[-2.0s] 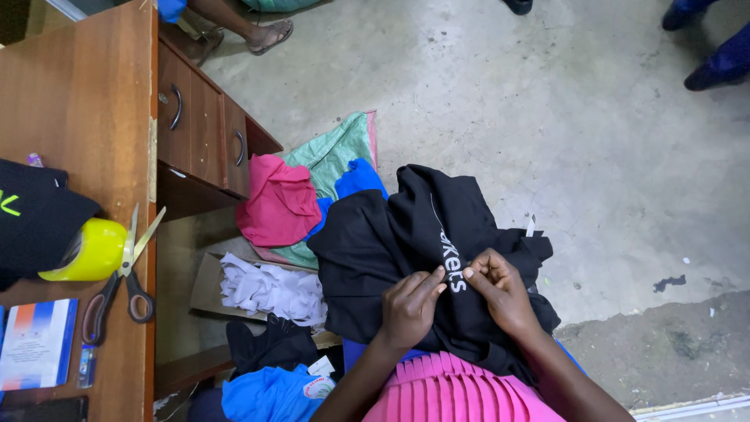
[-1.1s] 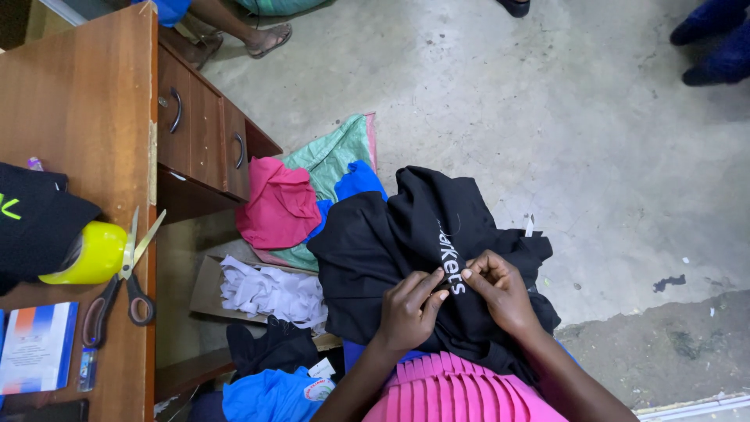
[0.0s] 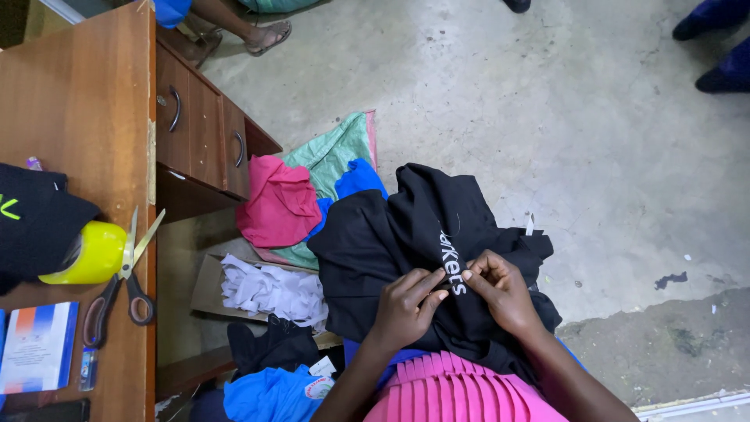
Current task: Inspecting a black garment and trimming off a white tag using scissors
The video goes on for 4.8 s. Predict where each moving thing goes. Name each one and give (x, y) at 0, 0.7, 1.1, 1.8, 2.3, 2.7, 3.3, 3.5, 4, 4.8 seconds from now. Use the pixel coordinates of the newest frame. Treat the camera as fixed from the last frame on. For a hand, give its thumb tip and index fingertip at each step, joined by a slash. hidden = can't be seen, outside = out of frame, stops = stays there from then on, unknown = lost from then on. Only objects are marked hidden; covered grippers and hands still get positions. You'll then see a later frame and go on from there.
right hand: (465, 273)/(474, 279) (463, 274)/(474, 281) (462, 274)/(473, 281) (462, 274)/(474, 280) (461, 275)/(472, 277) (460, 276)/(470, 271) (460, 265)/(469, 260) stops

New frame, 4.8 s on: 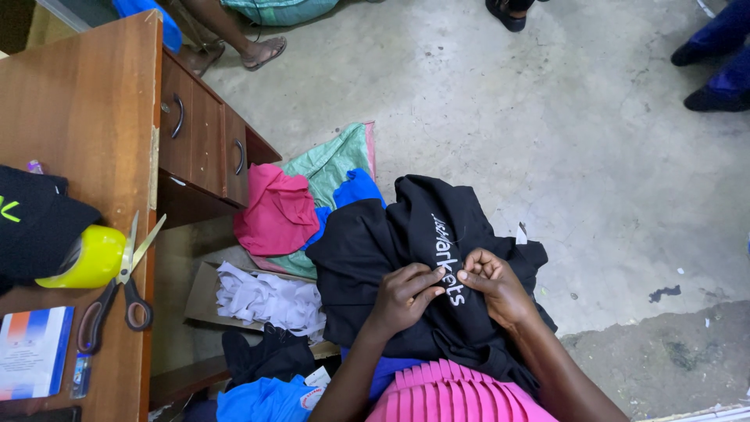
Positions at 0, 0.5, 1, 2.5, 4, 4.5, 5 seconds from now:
small thread snips: (441, 281) (441, 280) (443, 279) (417, 286) (440, 293) stops
left hand: (444, 285)/(446, 272) (442, 282)/(443, 275) (444, 280)/(445, 275) (415, 300)/(413, 266) (433, 302)/(439, 275) stops

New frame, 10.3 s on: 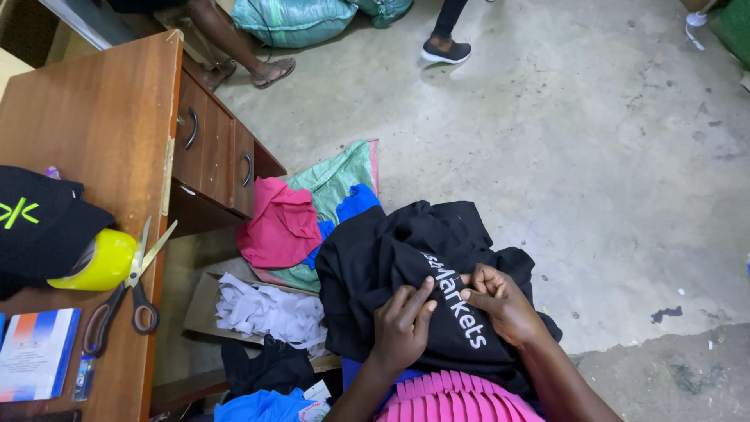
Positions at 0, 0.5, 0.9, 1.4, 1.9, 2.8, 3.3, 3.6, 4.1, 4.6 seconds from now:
small thread snips: (431, 297) (433, 296) (435, 296) (430, 296) (432, 294) (434, 293) (482, 340) (477, 339) (433, 338) (428, 296)
left hand: (430, 302)/(430, 279) (431, 302)/(434, 279) (433, 302)/(435, 279) (427, 298)/(430, 281) (427, 295)/(432, 281) (430, 296)/(432, 279) (481, 355)/(485, 314) (477, 361)/(491, 337) (440, 357)/(475, 354) (432, 299)/(428, 267)
right hand: (459, 293)/(484, 295) (462, 294)/(488, 296) (460, 296)/(487, 299) (458, 300)/(486, 298) (459, 300)/(486, 298) (459, 299)/(487, 297) (448, 259)/(437, 269) (425, 265)/(428, 279) (450, 266)/(435, 267) (449, 275)/(470, 285)

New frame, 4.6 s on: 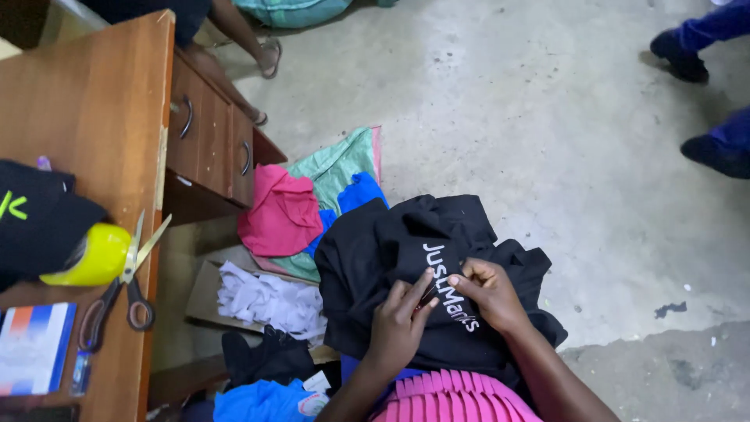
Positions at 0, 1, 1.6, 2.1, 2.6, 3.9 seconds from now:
small thread snips: (428, 300) (437, 302) (436, 298) (439, 296) (441, 307) (444, 306)
left hand: (433, 303)/(429, 271) (434, 309)/(437, 281) (432, 301)/(437, 280) (435, 298)/(440, 279) (440, 315)/(441, 288) (440, 317)/(444, 290)
right hand: (450, 277)/(473, 288) (464, 277)/(479, 295) (459, 281)/(479, 296) (462, 281)/(481, 296) (467, 273)/(485, 292) (468, 278)/(486, 292)

